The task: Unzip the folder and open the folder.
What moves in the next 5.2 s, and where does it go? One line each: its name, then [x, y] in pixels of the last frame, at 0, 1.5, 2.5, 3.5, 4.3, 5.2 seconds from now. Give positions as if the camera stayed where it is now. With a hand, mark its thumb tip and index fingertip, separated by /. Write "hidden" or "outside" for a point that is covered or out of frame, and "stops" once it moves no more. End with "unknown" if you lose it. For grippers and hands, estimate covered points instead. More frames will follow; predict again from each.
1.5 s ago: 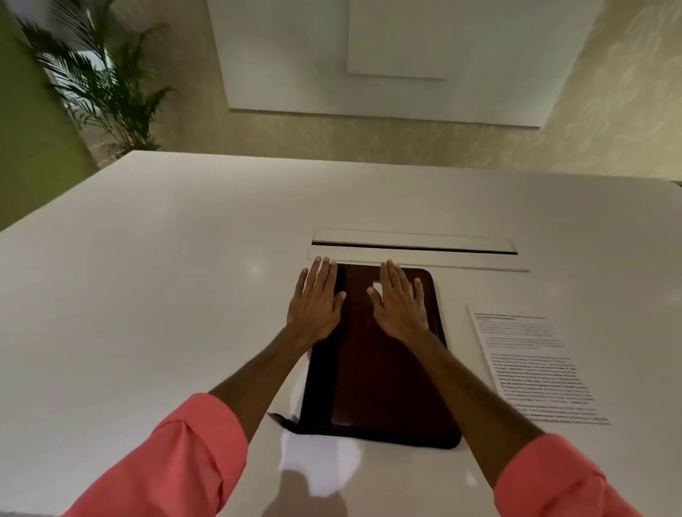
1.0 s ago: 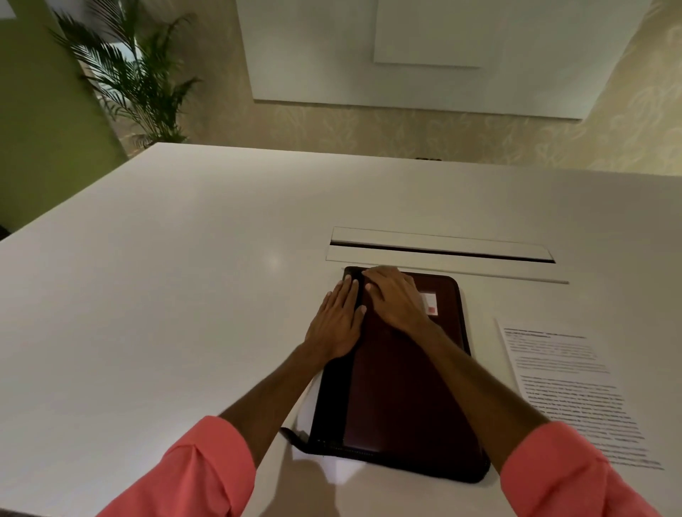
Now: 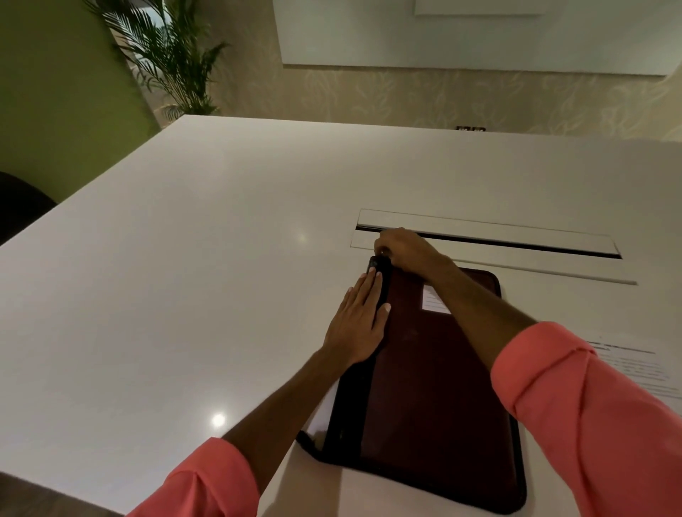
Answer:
maroon zippered folder: [428, 373] [425, 370] [424, 371] [423, 373] [423, 381] [425, 392]
left hand: [384, 302]/[375, 271] [384, 302]/[376, 271] [387, 306]/[378, 276] [395, 378]/[384, 324] [395, 378]/[379, 325] [368, 393]/[363, 344]
right hand: [392, 253]/[384, 254] [510, 272]/[503, 271] [538, 381]/[529, 378] [527, 395]/[523, 399] outside [352, 493]/[351, 499]

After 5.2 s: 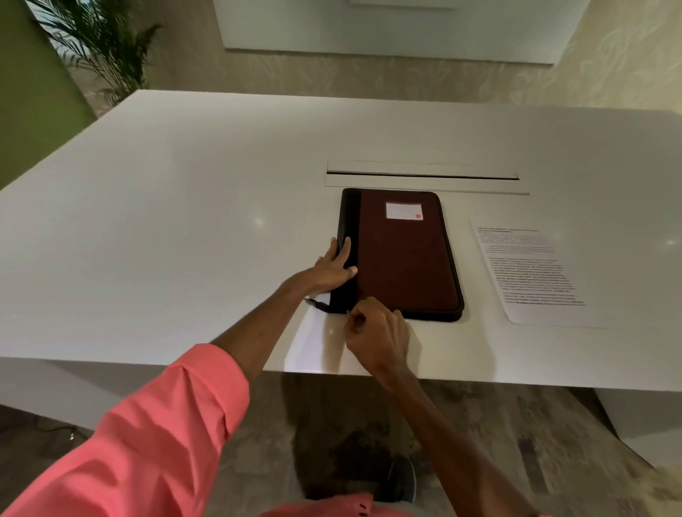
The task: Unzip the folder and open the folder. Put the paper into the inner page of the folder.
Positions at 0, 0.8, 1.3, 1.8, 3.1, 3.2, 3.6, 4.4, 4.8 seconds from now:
maroon zippered folder: [396, 253] [392, 251] [393, 255] [387, 235] [330, 255] stops
left hand: [356, 269]/[347, 241] [356, 269]/[346, 241] [363, 262]/[342, 233] [362, 197]/[361, 193] [260, 243]/[237, 227] [259, 243]/[237, 227] [324, 230]/[301, 211] [505, 250]/[488, 226] [505, 255]/[489, 233]
right hand: [355, 321]/[355, 322] [401, 272]/[401, 272] [447, 262]/[453, 267] [432, 180]/[421, 179] [333, 264]/[341, 239] [333, 264]/[342, 239] [378, 251]/[386, 229] [553, 257]/[565, 247] [561, 257]/[569, 258]

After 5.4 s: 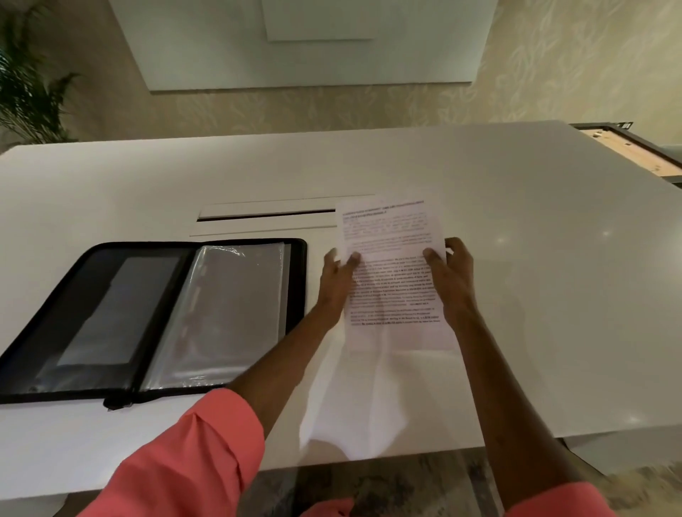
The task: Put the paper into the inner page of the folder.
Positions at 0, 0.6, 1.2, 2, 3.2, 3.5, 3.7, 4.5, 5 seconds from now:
printed sheet of paper: [393, 271] [398, 235] [339, 216] [222, 220] [269, 147] [255, 152] [244, 159] [237, 189] [244, 191]
left hand: [358, 258]/[345, 254] [355, 243]/[364, 232] [298, 224]/[311, 224] [194, 224]/[207, 224] [228, 254]/[233, 239] [238, 248]/[242, 240] [238, 248]/[240, 238] [258, 236]/[260, 234] [241, 233]/[236, 238]
right hand: [430, 253]/[432, 250] [426, 247]/[427, 235] [375, 222]/[367, 215] [254, 214]/[251, 208] [291, 173]/[291, 168] [280, 176]/[277, 174] [270, 180]/[267, 178] [267, 196]/[267, 193] [272, 194]/[270, 190]

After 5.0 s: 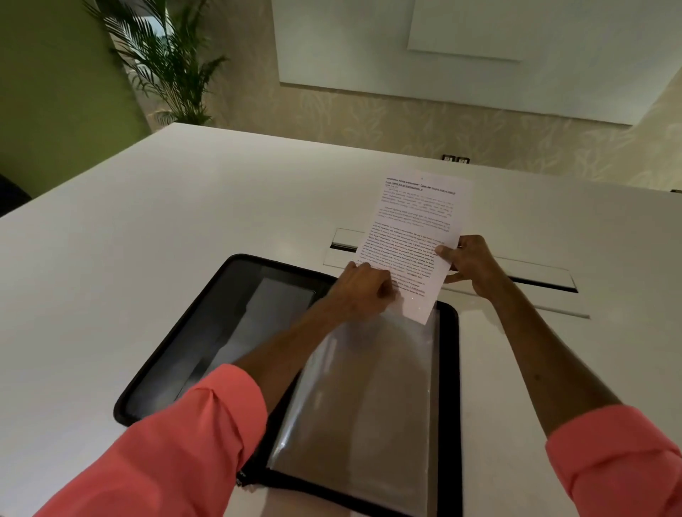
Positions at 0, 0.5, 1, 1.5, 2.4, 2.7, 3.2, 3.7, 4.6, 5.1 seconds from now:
printed sheet of paper: [410, 242] [401, 238] [385, 260] [381, 294] [377, 325] [371, 347] [365, 376] [359, 394] stops
left hand: [393, 288]/[382, 290] [340, 278]/[341, 278] [351, 285]/[353, 281] [369, 292]/[372, 286] [376, 295]/[378, 289] [376, 295]/[379, 284] [373, 292]/[377, 288] [371, 296]/[377, 290] [319, 323]/[322, 294] [227, 332]/[223, 304]
right hand: [437, 249]/[435, 244] [430, 243]/[428, 237] [414, 260]/[412, 255] [413, 296]/[407, 280] [416, 264]/[415, 255] [418, 281]/[414, 274] [397, 290]/[405, 292] [401, 306]/[405, 301] [392, 323]/[391, 304] [285, 347]/[290, 322]

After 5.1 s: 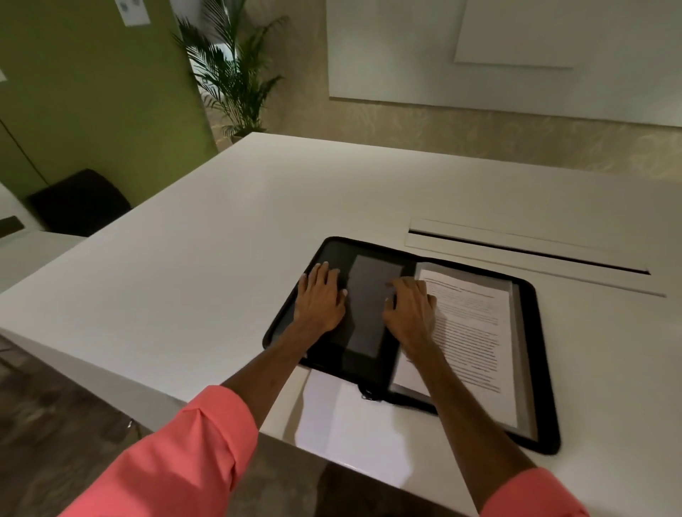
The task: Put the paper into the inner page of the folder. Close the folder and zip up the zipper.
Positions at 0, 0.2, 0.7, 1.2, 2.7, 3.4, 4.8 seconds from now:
maroon zippered folder: [396, 328] [395, 328] [394, 325] [408, 326] [475, 343] [483, 354] [475, 352]
left hand: [343, 288]/[336, 269] [312, 291]/[306, 274] [294, 285]/[299, 270] [329, 242]/[337, 212] [453, 360]/[452, 328] [363, 383]/[384, 375] [371, 389]/[377, 379]
right hand: [390, 303]/[392, 284] [362, 305]/[367, 287] [345, 309]/[350, 290] [372, 261]/[373, 255] [527, 360]/[543, 347] [426, 401]/[424, 389] [453, 429]/[458, 444]

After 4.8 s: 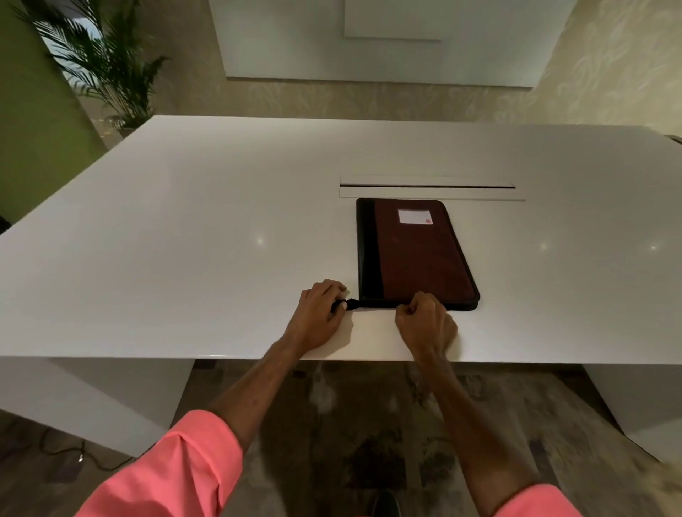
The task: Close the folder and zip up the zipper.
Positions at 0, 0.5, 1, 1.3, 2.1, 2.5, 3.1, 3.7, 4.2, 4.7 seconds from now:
left hand: [342, 301]/[343, 294] [364, 274]/[364, 266] [419, 267]/[413, 247] [417, 269]/[407, 246] [415, 272]/[407, 249] [414, 255]/[407, 249] [393, 217]/[378, 201] stops
right hand: [407, 311]/[412, 317] [433, 315]/[437, 322] [432, 314]/[438, 318] [462, 313]/[467, 319] [481, 269]/[483, 275] [472, 247]/[475, 255] [468, 238]/[471, 243] [457, 207]/[459, 214] [441, 197]/[440, 200] [446, 201]/[446, 202]

